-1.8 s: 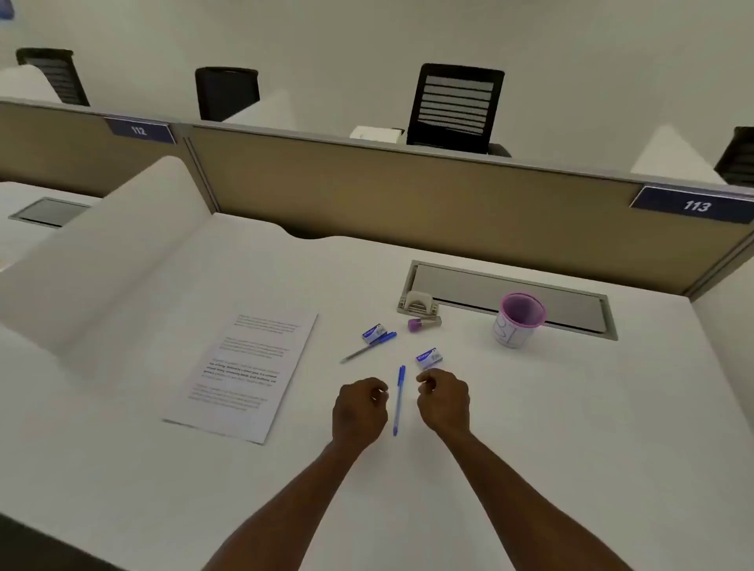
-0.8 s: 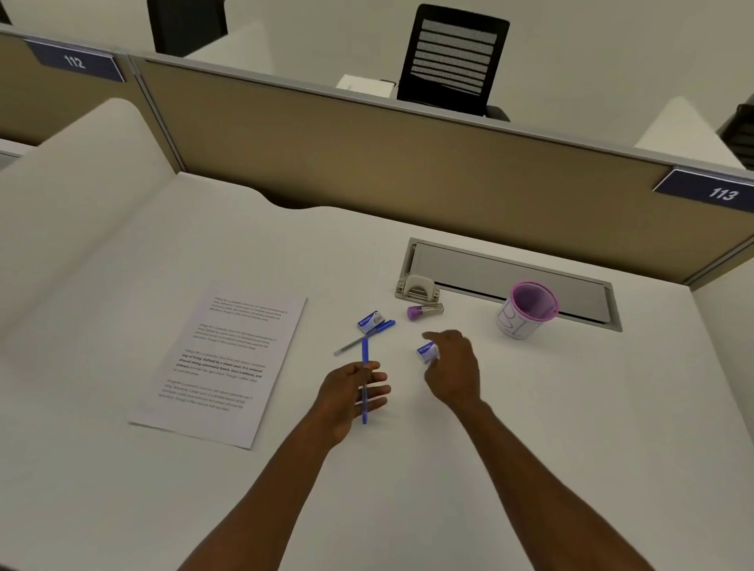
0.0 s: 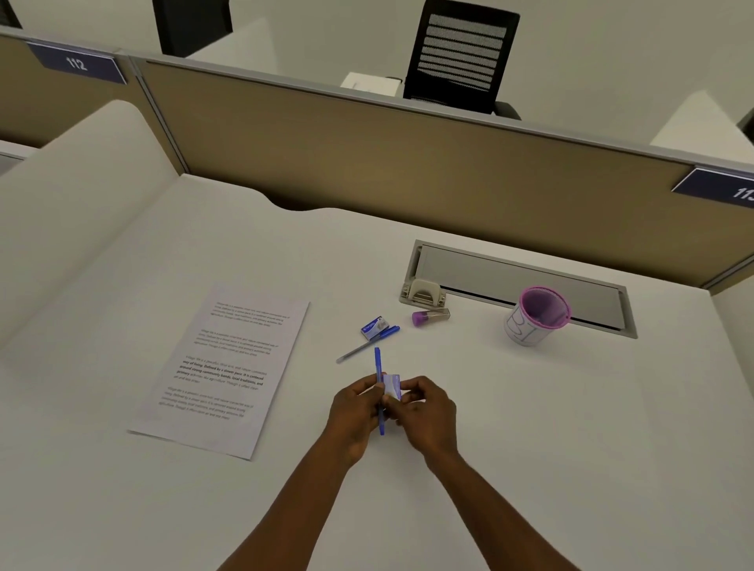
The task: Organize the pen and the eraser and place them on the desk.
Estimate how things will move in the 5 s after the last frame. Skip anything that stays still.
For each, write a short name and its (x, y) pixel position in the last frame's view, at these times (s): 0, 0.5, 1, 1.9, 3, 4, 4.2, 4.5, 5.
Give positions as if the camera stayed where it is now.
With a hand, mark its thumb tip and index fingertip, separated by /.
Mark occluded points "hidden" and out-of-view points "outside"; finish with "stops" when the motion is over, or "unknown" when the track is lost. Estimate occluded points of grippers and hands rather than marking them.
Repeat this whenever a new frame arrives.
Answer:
blue ballpoint pen: (379, 391) (368, 385) (375, 377) (546, 387) (580, 375) stops
blue and white eraser: (391, 386) (379, 382) (385, 375) (560, 377) (590, 368) stops
small purple-capped tube: (430, 317) (430, 317) (430, 326) (575, 386) (611, 368) (607, 373) stops
left hand: (381, 386)/(388, 379) (370, 379)/(376, 375) (381, 376)/(383, 372) (559, 378)/(547, 377) (586, 367)/(570, 362) (507, 389)/(502, 386) (418, 367)/(418, 362) (360, 353)/(354, 338) (349, 358)/(356, 355)
right hand: (382, 390)/(396, 389) (430, 329)/(430, 303) (423, 330)/(429, 322) (559, 382)/(563, 373) (600, 359)/(608, 370) (553, 366)/(557, 363) (460, 362)/(459, 356) (398, 344)/(396, 332) (377, 337)/(367, 315)

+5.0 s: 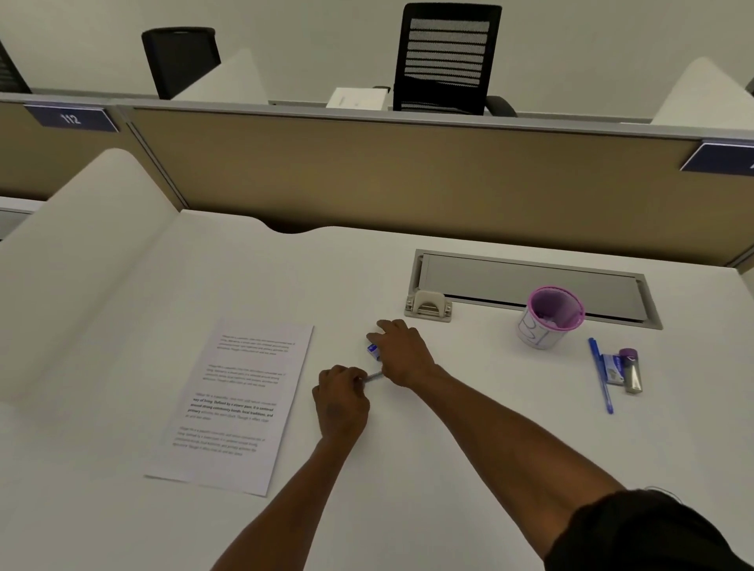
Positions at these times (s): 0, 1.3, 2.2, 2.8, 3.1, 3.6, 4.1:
clear ballpoint pen with blue cap: (372, 377) (519, 428) (568, 424) (673, 390) (671, 382) (656, 383) (663, 386)
blue and white eraser: (375, 350) (661, 376) (649, 380) stops
left hand: (357, 381)/(363, 377) (516, 456)/(521, 462) (565, 443)/(567, 447) (611, 435)/(604, 421) (558, 424)/(543, 383) (549, 430)/(540, 389) (537, 433)/(522, 393)
right hand: (383, 356)/(371, 334) (661, 374)/(665, 377) (672, 378)/(689, 371) (675, 391)/(679, 387) (671, 384)/(672, 384) (673, 389)/(662, 388) (679, 400)/(671, 398)

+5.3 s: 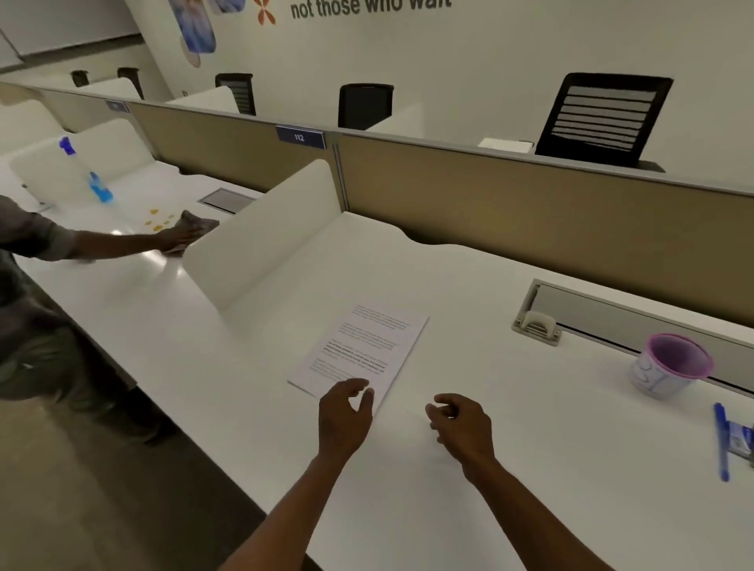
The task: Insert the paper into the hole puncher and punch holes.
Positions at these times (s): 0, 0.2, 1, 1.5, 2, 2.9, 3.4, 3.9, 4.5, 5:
printed white paper sheets: (362, 351) (362, 351) (362, 358) (362, 354) (368, 356) (412, 364) (452, 379) (487, 401) (520, 381) (520, 383)
left hand: (370, 392)/(368, 384) (332, 365)/(328, 358) (326, 345)/(312, 339) (317, 342)/(318, 338) (327, 346)/(332, 343) (366, 340)/(374, 337) (419, 330)/(427, 332) (462, 340)/(465, 346) (465, 326)/(458, 330) (458, 328)/(466, 337)
right hand: (427, 408)/(432, 401) (395, 381)/(407, 375) (393, 374)/(396, 367) (392, 376)/(394, 367) (399, 370)/(399, 370) (445, 388)/(446, 385) (527, 339)/(552, 333) (549, 376)/(546, 377) (584, 390)/(582, 389) (585, 380)/(587, 388)

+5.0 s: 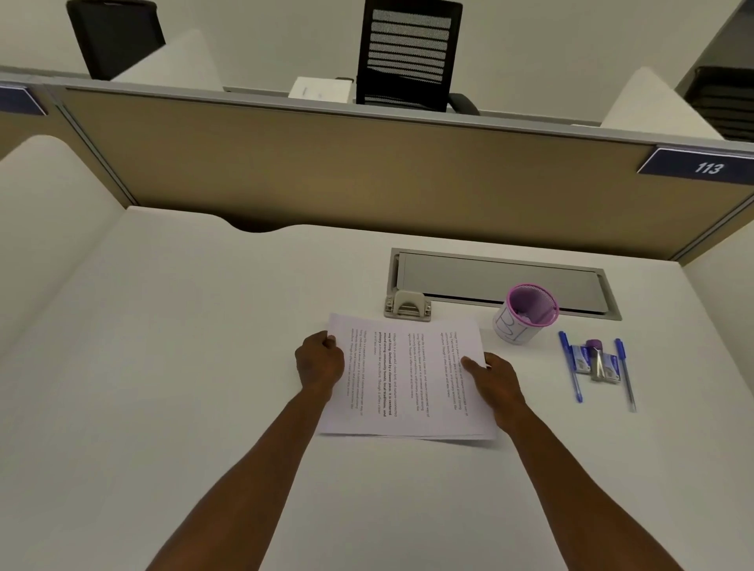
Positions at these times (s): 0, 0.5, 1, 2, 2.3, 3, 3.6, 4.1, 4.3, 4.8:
left hand: (327, 342)/(340, 350) (328, 343)/(330, 334) (328, 336)/(326, 326) (328, 330)/(342, 332) (330, 327)/(328, 318) (328, 314)/(336, 319) (328, 313)/(332, 315) (331, 314)/(332, 307) (333, 314)/(337, 309) (331, 316)/(341, 312)
right hand: (466, 356)/(468, 360) (485, 355)/(481, 361) (483, 351)/(480, 354) (481, 341)/(479, 345) (484, 341)/(482, 338) (480, 330)/(482, 328) (480, 331)/(482, 327) (479, 320)/(483, 312) (474, 320)/(472, 309) (464, 323)/(461, 317)

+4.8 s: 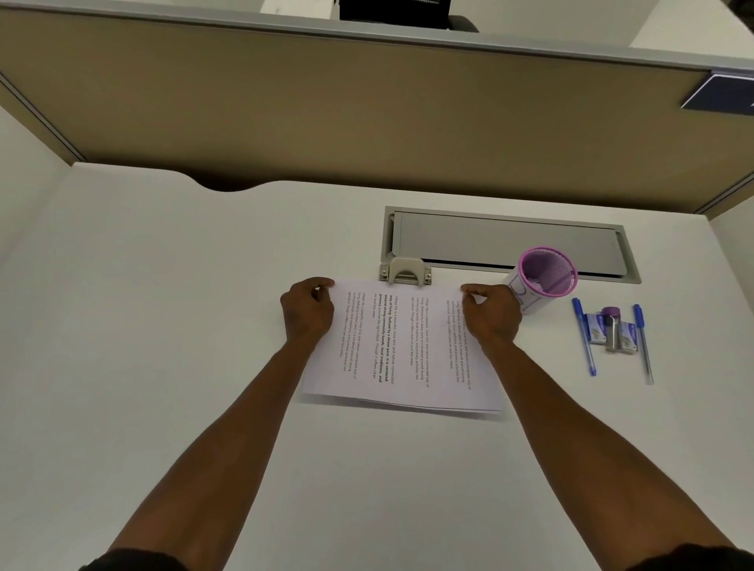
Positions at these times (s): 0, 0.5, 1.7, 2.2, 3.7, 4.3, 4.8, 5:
left hand: (319, 289)/(330, 284) (315, 291)/(329, 285) (340, 273)/(323, 271) (342, 273)/(345, 273) (373, 271)/(365, 276) (376, 267)/(367, 273) (398, 264)/(398, 243) (403, 279)/(414, 256)
right hand: (468, 293)/(465, 286) (468, 288)/(466, 281) (433, 283)/(436, 284) (433, 282)/(435, 281) (437, 282)/(437, 289) stops

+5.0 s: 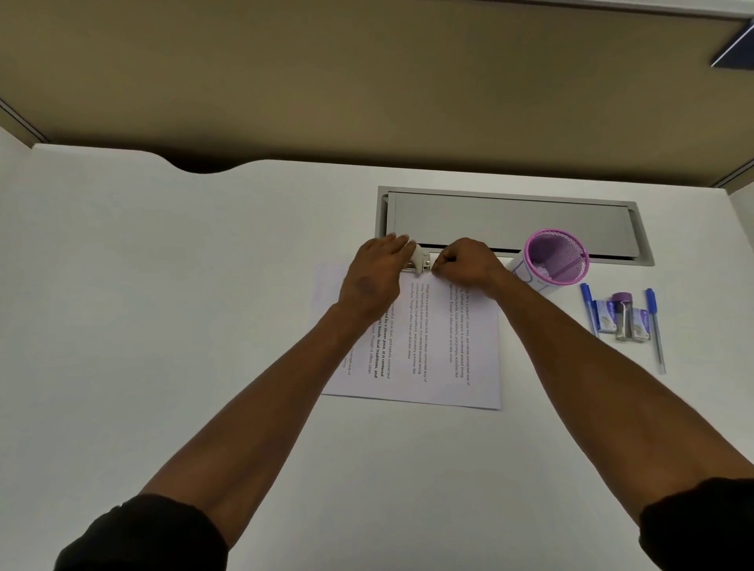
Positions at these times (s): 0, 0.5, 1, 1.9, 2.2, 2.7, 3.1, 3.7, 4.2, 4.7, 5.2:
left hand: (398, 267)/(411, 241) (391, 269)/(405, 244) (391, 270)/(406, 244) (393, 269)/(405, 243) (391, 269)/(405, 243) (391, 270)/(405, 244) (393, 266)/(399, 243) (419, 307)/(414, 281) (417, 308)/(405, 277) (416, 307)/(405, 281) (361, 286)/(359, 273)

